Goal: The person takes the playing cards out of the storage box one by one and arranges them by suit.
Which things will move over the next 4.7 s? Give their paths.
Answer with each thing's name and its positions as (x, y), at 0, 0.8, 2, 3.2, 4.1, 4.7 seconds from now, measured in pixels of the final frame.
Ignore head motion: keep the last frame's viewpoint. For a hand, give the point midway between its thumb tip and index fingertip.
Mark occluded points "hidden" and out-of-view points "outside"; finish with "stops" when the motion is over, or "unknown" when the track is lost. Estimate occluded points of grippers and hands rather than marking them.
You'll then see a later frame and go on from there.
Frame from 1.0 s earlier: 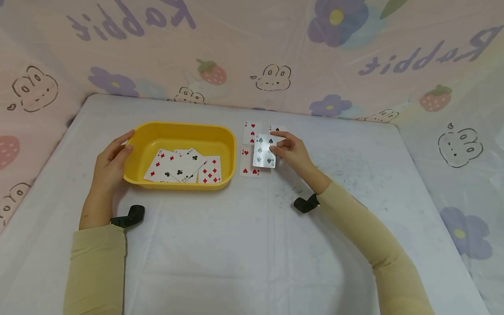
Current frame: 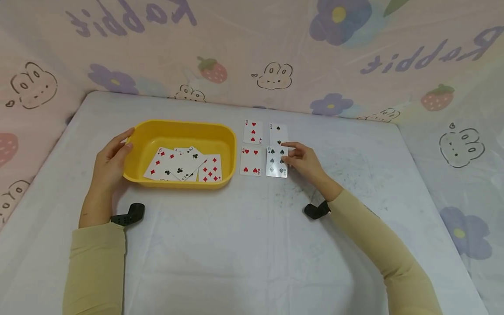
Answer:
right hand: (284, 151) (287, 154) (266, 138) (199, 134) (193, 148) (194, 155)

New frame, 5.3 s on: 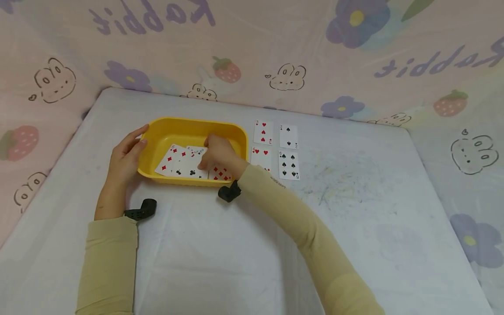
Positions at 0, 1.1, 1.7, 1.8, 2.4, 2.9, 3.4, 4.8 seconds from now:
two of clubs card: (198, 162) (208, 153) (227, 143) (232, 141) (268, 136) (294, 134) (308, 137) (312, 139)
right hand: (203, 156) (211, 137) (229, 125) (234, 123) (269, 119) (292, 116) (308, 120) (314, 125)

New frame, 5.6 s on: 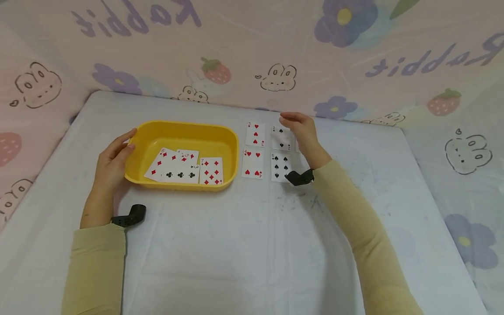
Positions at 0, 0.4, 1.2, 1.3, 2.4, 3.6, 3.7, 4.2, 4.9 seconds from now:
three of clubs card: (180, 173) (180, 173) (180, 173) (180, 173) (178, 174) (186, 176) (186, 175) (188, 170) (183, 155)
right hand: (283, 116) (262, 114) (205, 121) (200, 123) (175, 160) (176, 174) (178, 171) (184, 159) (185, 139)

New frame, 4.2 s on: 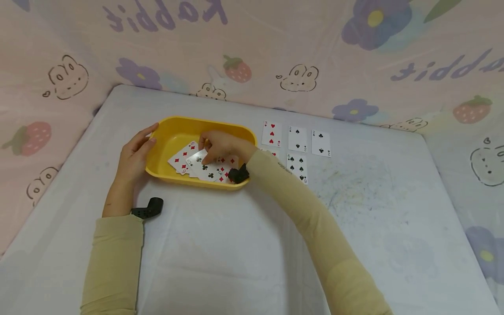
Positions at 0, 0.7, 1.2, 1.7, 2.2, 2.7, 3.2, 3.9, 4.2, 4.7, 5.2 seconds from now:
three of clubs card: (205, 167) (202, 152) (221, 144) (244, 144) (269, 143) (294, 149) (309, 158) (322, 166) (323, 170) stops
right hand: (202, 156) (204, 136) (226, 128) (249, 128) (275, 129) (301, 134) (315, 143) (329, 154) (330, 158) stops

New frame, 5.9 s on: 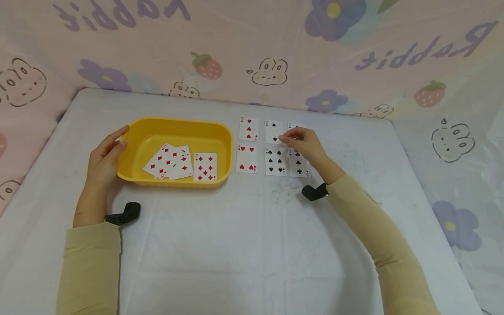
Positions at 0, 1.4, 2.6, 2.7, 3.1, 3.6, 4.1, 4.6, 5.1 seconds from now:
six of diamonds card: (161, 161) (161, 161) (161, 161) (161, 161) (154, 165) (155, 163) (159, 145) (170, 133) (194, 123)
right hand: (285, 137) (188, 129) (165, 152) (165, 153) (164, 157) (168, 154) (172, 143) (181, 128) (206, 119)

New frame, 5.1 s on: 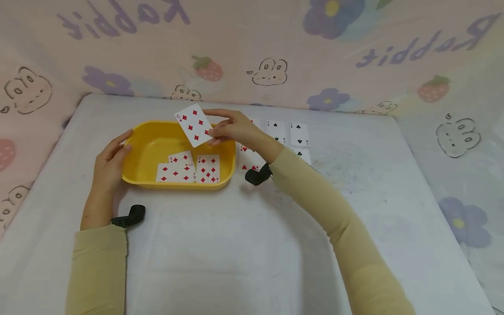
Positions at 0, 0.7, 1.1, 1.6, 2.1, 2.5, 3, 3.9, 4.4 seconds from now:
six of diamonds card: (194, 125) (240, 123) (268, 122) (297, 124) (316, 130) (323, 134) stops
right hand: (207, 121) (252, 123) (280, 124) (308, 126) (328, 132) (333, 138) (332, 142) (295, 124) (246, 122)

